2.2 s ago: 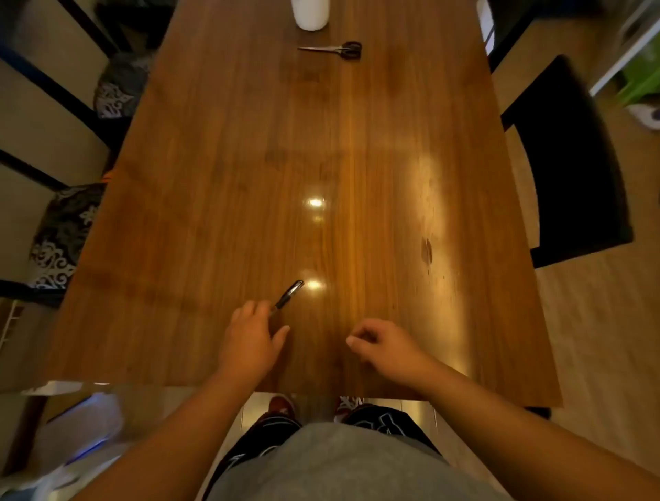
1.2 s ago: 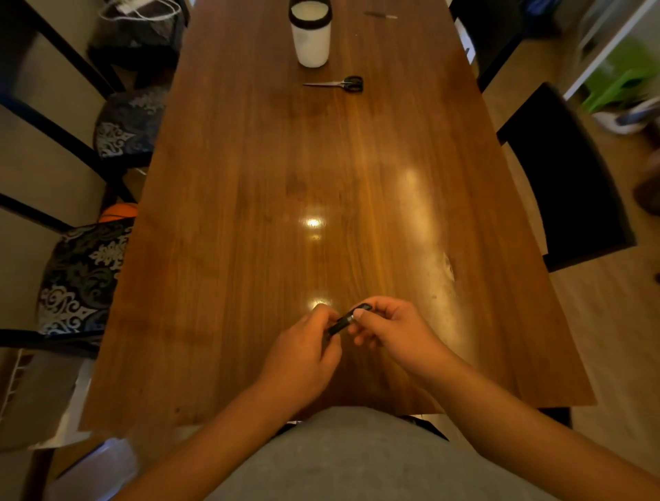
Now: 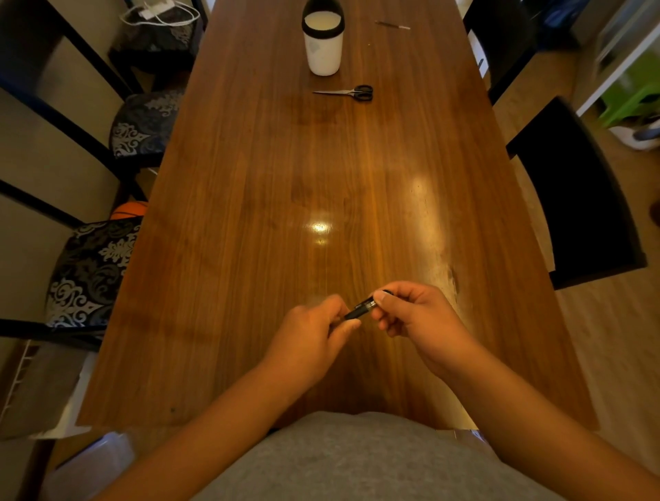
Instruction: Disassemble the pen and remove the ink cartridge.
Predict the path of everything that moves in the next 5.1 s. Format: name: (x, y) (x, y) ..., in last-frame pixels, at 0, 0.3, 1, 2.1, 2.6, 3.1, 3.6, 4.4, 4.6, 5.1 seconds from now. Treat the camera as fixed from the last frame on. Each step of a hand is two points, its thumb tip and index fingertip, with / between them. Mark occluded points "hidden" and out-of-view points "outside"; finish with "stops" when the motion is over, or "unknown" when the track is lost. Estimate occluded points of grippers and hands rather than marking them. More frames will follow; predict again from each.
clear pen barrel with black grip: (350, 315) (357, 318) (309, 327) (333, 359) (335, 357) (331, 367) (330, 360) (336, 362) (334, 359) (317, 353)
pen cap with black clip: (374, 302) (379, 305) (397, 320) hidden hidden hidden hidden hidden hidden hidden
small metal pen tip cone: hidden hidden (320, 313) (353, 349) hidden hidden hidden (356, 355) (359, 347) (376, 330)
left hand: (358, 321)/(347, 324) (363, 325)/(358, 332) (310, 335)/(310, 345) (333, 367)/(336, 362) (335, 365)/(334, 364) (325, 369)/(330, 381) (330, 370)/(329, 364) (329, 366)/(333, 374) (326, 364)/(334, 374) (309, 359)/(316, 368)
right hand: (374, 294)/(368, 303) (380, 296)/(376, 305) (398, 324)/(401, 326) (359, 338)/(357, 350) (351, 338)/(360, 369) (342, 354)/(351, 376) (345, 345)/(358, 369) (347, 358)/(348, 360) (351, 352)/(351, 348) (377, 331)/(373, 334)

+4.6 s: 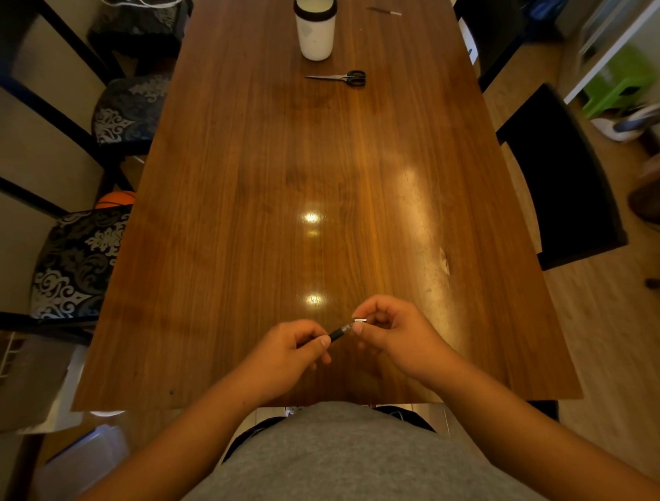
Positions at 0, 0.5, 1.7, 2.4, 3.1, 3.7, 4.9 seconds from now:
clear pen barrel with black grip: (335, 335) (318, 330) (319, 343) (341, 335) (305, 331) (273, 349) (301, 312)
small metal pen tip cone: (360, 320) (375, 308) (363, 301) stops
empty translucent ink cartridge: hidden (334, 316) (337, 331) (363, 319) (348, 284) (336, 319) (330, 321)
left hand: (328, 339)/(336, 348) (310, 335)/(317, 343) (316, 348)/(319, 349) (337, 341)/(339, 343) (301, 336)/(304, 340) (268, 354)/(272, 355) (300, 323)/(298, 327)
right hand: (353, 326)/(352, 321) (376, 309)/(372, 311) (346, 341)/(342, 337) (373, 306)/(367, 309) (363, 258)/(369, 254) (324, 292)/(334, 286) (407, 350)/(424, 316)

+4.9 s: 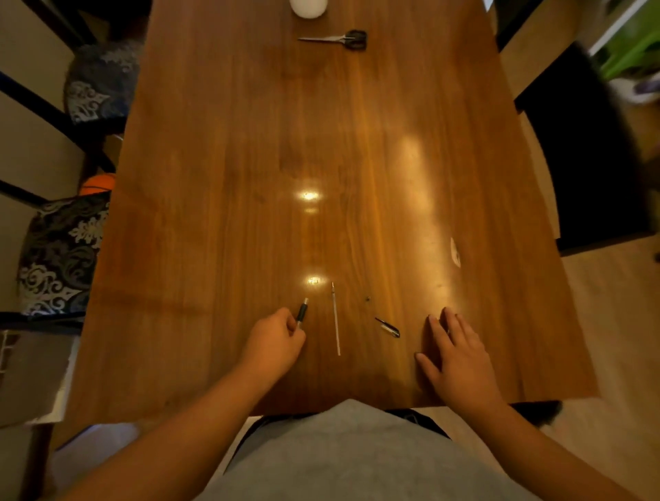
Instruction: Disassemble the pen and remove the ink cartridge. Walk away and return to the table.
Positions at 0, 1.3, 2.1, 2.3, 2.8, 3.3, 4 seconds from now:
left hand: (300, 326)/(298, 331) (325, 461)/(316, 467) outside outside outside outside outside
right hand: (416, 352)/(433, 314) (438, 490)/(434, 491) outside outside outside outside outside

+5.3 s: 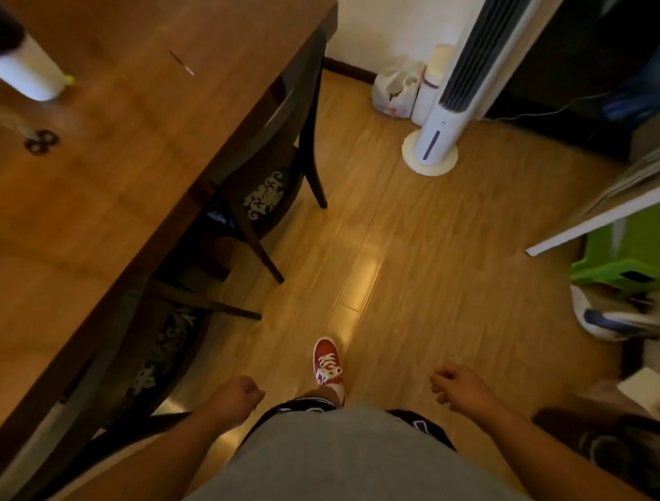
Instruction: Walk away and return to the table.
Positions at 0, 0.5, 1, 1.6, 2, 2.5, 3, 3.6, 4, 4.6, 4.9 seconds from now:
full black ink cartridge: (181, 63) (181, 63) (181, 63) (181, 63) (181, 63) (189, 77) (182, 61) (233, 60) (269, 59) (305, 210) (324, 345)
left hand: (262, 392)/(253, 404) (324, 249)/(319, 259) (315, 189)/(313, 196) (249, 45)/(247, 50) (217, 83)/(184, 93) (200, 69)/(167, 81) (201, 72)/(169, 84) (215, 112)/(193, 115) (220, 115)/(227, 121) (438, 288)/(447, 282) (480, 351)/(491, 346)
right hand: (433, 377)/(431, 384) (472, 298)/(476, 309) (413, 137)/(412, 144) (267, 2)/(267, 8) (207, 44)/(215, 49) (165, 52)/(172, 51) (170, 50)/(175, 48) (232, 55)/(233, 54) (273, 50)/(276, 49) (314, 199)/(315, 202) (331, 338)/(337, 338)

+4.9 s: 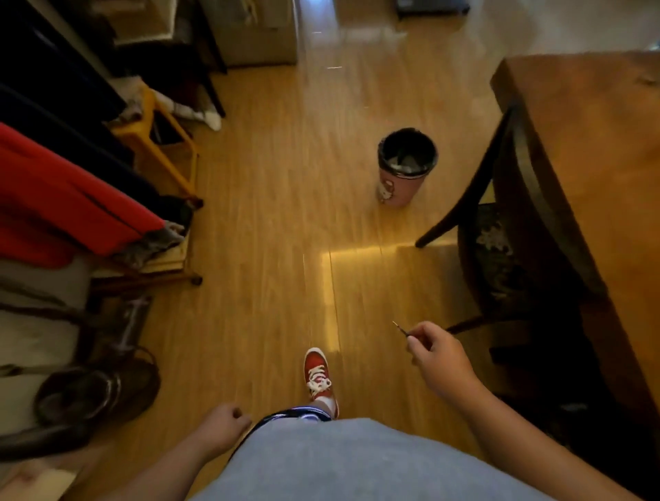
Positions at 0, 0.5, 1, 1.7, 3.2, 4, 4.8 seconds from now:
full black ink cartridge: (403, 331) (392, 253) (365, 153) (348, 68) (444, 12) outside (564, 46)
left hand: (250, 418)/(240, 431) (269, 273)/(262, 283) (257, 202)/(252, 209) (243, 90)/(238, 92) outside outside outside
right hand: (404, 339)/(402, 341) (392, 253)/(389, 254) (366, 152)/(362, 151) (348, 65)/(344, 64) (441, 7)/(439, 1) outside (563, 34)/(569, 28)

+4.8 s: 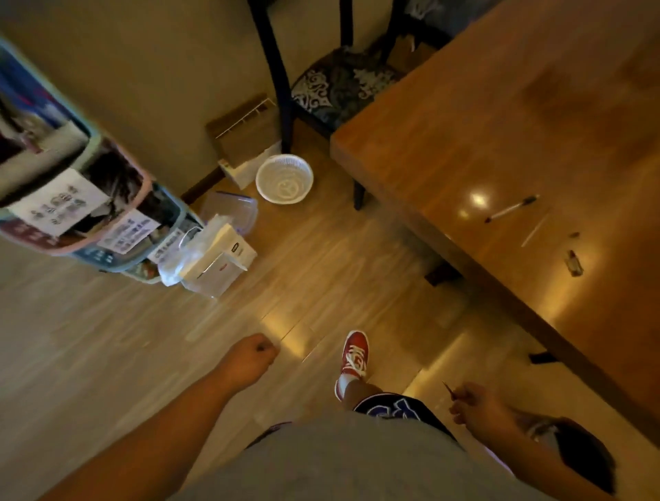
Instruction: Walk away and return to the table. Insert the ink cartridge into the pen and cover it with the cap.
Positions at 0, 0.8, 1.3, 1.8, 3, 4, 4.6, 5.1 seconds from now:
clear pen barrel with black grip: (513, 209) (513, 209) (513, 209) (524, 202) outside (658, 162) (624, 161) (595, 164)
full black ink cartridge: (453, 394) (480, 228) (571, 235) (642, 231) outside outside outside (632, 153)
left hand: (277, 347)/(275, 358) (391, 195)/(388, 199) (518, 195)/(510, 195) (526, 204)/(521, 202) (656, 153)/outside (647, 156)/outside (614, 155)/(627, 163) (588, 158)/(596, 165)
right hand: (462, 412)/(456, 411) (482, 237)/(478, 236) (575, 227)/(573, 222) (646, 219)/(650, 219) outside outside outside (626, 179)/(640, 165)

